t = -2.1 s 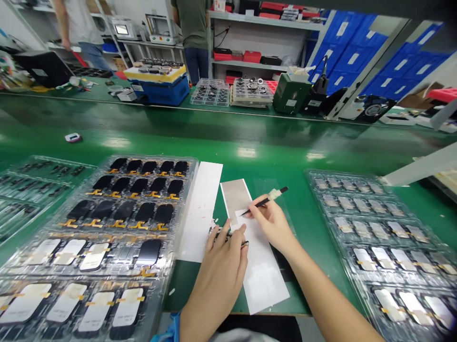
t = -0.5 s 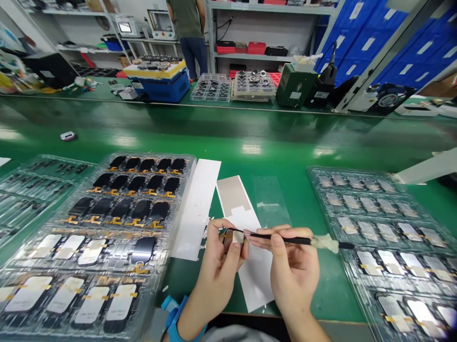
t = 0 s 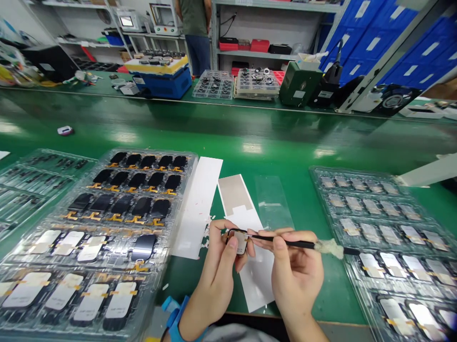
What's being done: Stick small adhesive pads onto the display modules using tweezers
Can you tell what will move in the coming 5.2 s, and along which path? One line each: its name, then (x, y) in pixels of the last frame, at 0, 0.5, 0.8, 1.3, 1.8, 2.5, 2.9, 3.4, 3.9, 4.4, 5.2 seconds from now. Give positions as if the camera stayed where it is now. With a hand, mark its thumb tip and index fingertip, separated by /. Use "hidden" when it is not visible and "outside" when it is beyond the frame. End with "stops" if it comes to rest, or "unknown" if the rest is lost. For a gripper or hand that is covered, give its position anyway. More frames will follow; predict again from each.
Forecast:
black tweezers with taped handle: (303, 244) (304, 245) (302, 244) (311, 251) (310, 254) (326, 245) (276, 258) (270, 292) (252, 280) (258, 233) (273, 228)
display module with orange flex cable: (237, 240) (237, 240) (235, 242) (131, 283) (111, 253) (116, 248) (119, 244) stops
display module with orange flex cable: (144, 247) (144, 247) (144, 247) (144, 247) (144, 247) (142, 252) (240, 276) (232, 246) (231, 248) (213, 238) (229, 246)
left hand: (233, 232)/(237, 234) (233, 232)/(237, 235) (233, 231)/(233, 235) (144, 272)/(133, 281) (127, 241)/(120, 237) (137, 251)/(158, 245) (225, 280)/(249, 296) (238, 237)/(238, 242) (237, 240)/(241, 243) (216, 229)/(213, 233) (233, 240)/(229, 243)
right hand: (276, 235)/(281, 238) (276, 235)/(278, 240) (274, 236)/(277, 239) (284, 242)/(295, 245) (282, 243)/(290, 249) (293, 237)/(296, 235) (240, 272)/(253, 278) (253, 247)/(247, 243) (249, 242)/(240, 238) (256, 238)/(245, 238) (236, 240)/(240, 252)

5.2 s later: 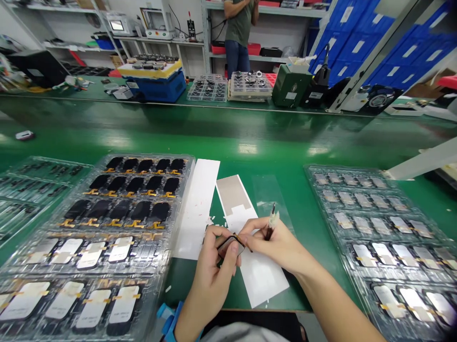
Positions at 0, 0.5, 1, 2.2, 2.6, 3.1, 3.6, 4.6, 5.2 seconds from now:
black tweezers with taped handle: (271, 224) (272, 238) (272, 238) (254, 195) (254, 196) (256, 195) (307, 219) (296, 234) (296, 236)
display module with orange flex cable: (230, 244) (230, 244) (232, 243) (233, 231) (233, 230) (233, 230) (233, 236) (238, 237) (237, 238)
small grey adhesive pad: hidden hidden hidden (227, 210) (227, 210) (230, 210) (247, 221) (240, 238) (239, 239)
left hand: (233, 238)/(230, 241) (232, 237)/(231, 242) (235, 239)/(232, 241) (237, 237)/(243, 228) (237, 237)/(245, 229) (237, 237)/(245, 234) (235, 228)/(236, 231) stops
right hand: (236, 237)/(241, 249) (237, 236)/(235, 243) (238, 237)/(238, 245) (240, 199)/(244, 200) (239, 199)/(242, 201) (243, 198)/(246, 199) (282, 216)/(288, 218) (271, 229)/(276, 231) (269, 230)/(273, 233)

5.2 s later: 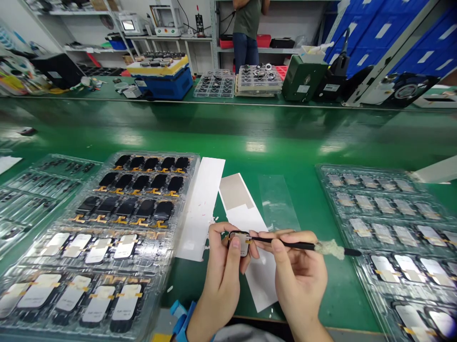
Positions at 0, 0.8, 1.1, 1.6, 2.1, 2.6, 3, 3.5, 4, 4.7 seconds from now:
black tweezers with taped handle: (306, 246) (313, 246) (316, 252) (305, 261) (310, 256) (298, 252) (268, 269) (252, 271) (261, 227) (272, 229)
display module with orange flex cable: (239, 243) (236, 251) (170, 279) (137, 254) (146, 256) stops
display module with orange flex cable: (88, 206) (88, 206) (88, 206) (88, 206) (87, 204) (214, 273) (237, 244) (234, 248) (216, 238) (233, 246)
left hand: (235, 234)/(238, 235) (231, 238)/(237, 242) (165, 280)/(176, 276) (150, 247)/(144, 239) (87, 200)/(84, 199) (220, 270)/(228, 271) (244, 239)/(247, 243) (245, 240)/(248, 244) (221, 230)/(220, 234) (239, 241)/(235, 246)
right hand: (275, 238)/(279, 241) (287, 238)/(275, 239) (291, 243)/(287, 240) (280, 249)/(275, 252) (286, 248)/(279, 245) (265, 251)/(262, 239) (257, 242)/(249, 242) (258, 244)/(246, 243) (255, 230)/(250, 234) (241, 242)/(245, 252)

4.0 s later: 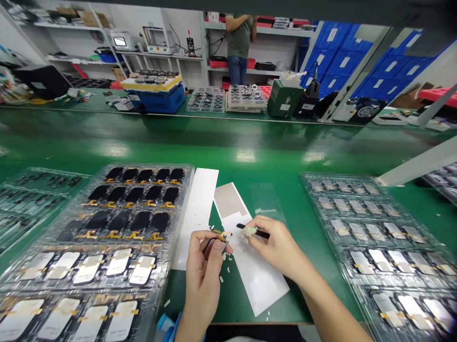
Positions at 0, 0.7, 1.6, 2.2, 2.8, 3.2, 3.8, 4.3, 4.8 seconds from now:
black tweezers with taped handle: (255, 232) (265, 232) (268, 236) (281, 199) (271, 197) (271, 199) (315, 221) (304, 237) (304, 235)
display module with orange flex cable: (214, 245) (231, 251) (234, 252) (238, 242) (245, 237) (245, 236) (236, 233) (245, 238) (245, 239)
small grey adhesive pad: hidden hidden hidden hidden (243, 211) (245, 212) (255, 224) (248, 240) (248, 242)
left hand: (219, 237)/(218, 240) (236, 245)/(232, 252) (236, 247)/(234, 253) (241, 243)/(245, 244) (249, 242)/(257, 236) (249, 240)/(256, 236) (238, 225)/(238, 227) (243, 225)/(239, 231) (240, 228)/(243, 234)
right hand: (250, 235)/(245, 239) (238, 245)/(242, 256) (240, 242)/(250, 255) (272, 195)/(263, 212) (255, 200)/(258, 201) (257, 200)/(262, 200) (291, 216)/(295, 217) (280, 234)/(283, 236) (280, 232)/(283, 233)

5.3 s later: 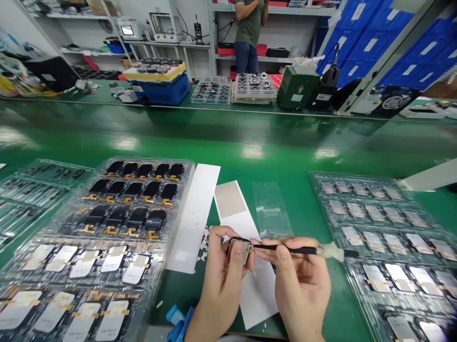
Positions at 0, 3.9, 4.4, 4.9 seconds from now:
black tweezers with taped handle: (307, 250) hidden (300, 257) (301, 258)
display module with orange flex cable: (239, 247) (66, 222) hidden hidden
left hand: (240, 238)/(236, 243) (84, 215)/(75, 217) (90, 211)/(78, 212) (108, 211)/(96, 210)

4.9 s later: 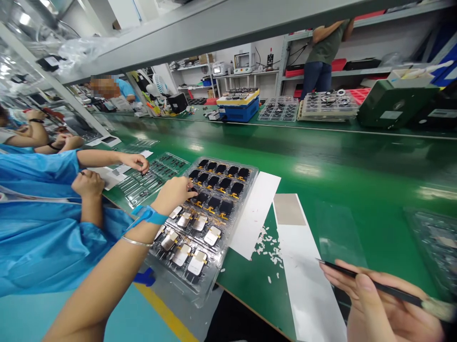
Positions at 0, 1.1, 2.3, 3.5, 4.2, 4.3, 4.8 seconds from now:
black tweezers with taped handle: (389, 290) (315, 308) (316, 255) (322, 258) (322, 258) (322, 257) (356, 221)
display module with orange flex cable: (191, 193) (284, 262) (290, 288) (277, 258) (279, 258) (280, 258) (294, 261)
left hand: (197, 191)/(191, 189) (293, 262)/(298, 265) (300, 289)/(300, 292) (284, 256)/(278, 260) (283, 252)/(280, 257) (286, 254)/(281, 257) (295, 261)/(300, 262)
right hand: (353, 268)/(364, 278) (315, 269)/(303, 258) (307, 253)/(291, 235) (283, 259)/(292, 265) (288, 254)/(296, 267) (289, 254)/(298, 268) (345, 213)/(325, 227)

